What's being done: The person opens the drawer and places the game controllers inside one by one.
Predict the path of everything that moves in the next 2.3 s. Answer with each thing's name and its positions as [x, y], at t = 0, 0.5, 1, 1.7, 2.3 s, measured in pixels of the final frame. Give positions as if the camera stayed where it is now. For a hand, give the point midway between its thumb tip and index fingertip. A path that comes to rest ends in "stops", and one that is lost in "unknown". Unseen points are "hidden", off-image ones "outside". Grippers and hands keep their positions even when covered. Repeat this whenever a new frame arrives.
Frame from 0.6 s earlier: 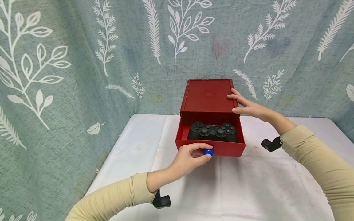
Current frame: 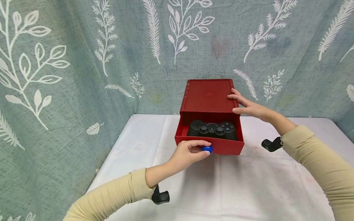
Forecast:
red drawer with blue knob: [209, 144] [211, 140] [210, 124] [210, 120] [210, 119]
left hand: [203, 149] [205, 145] [204, 128] [204, 122] [204, 121]

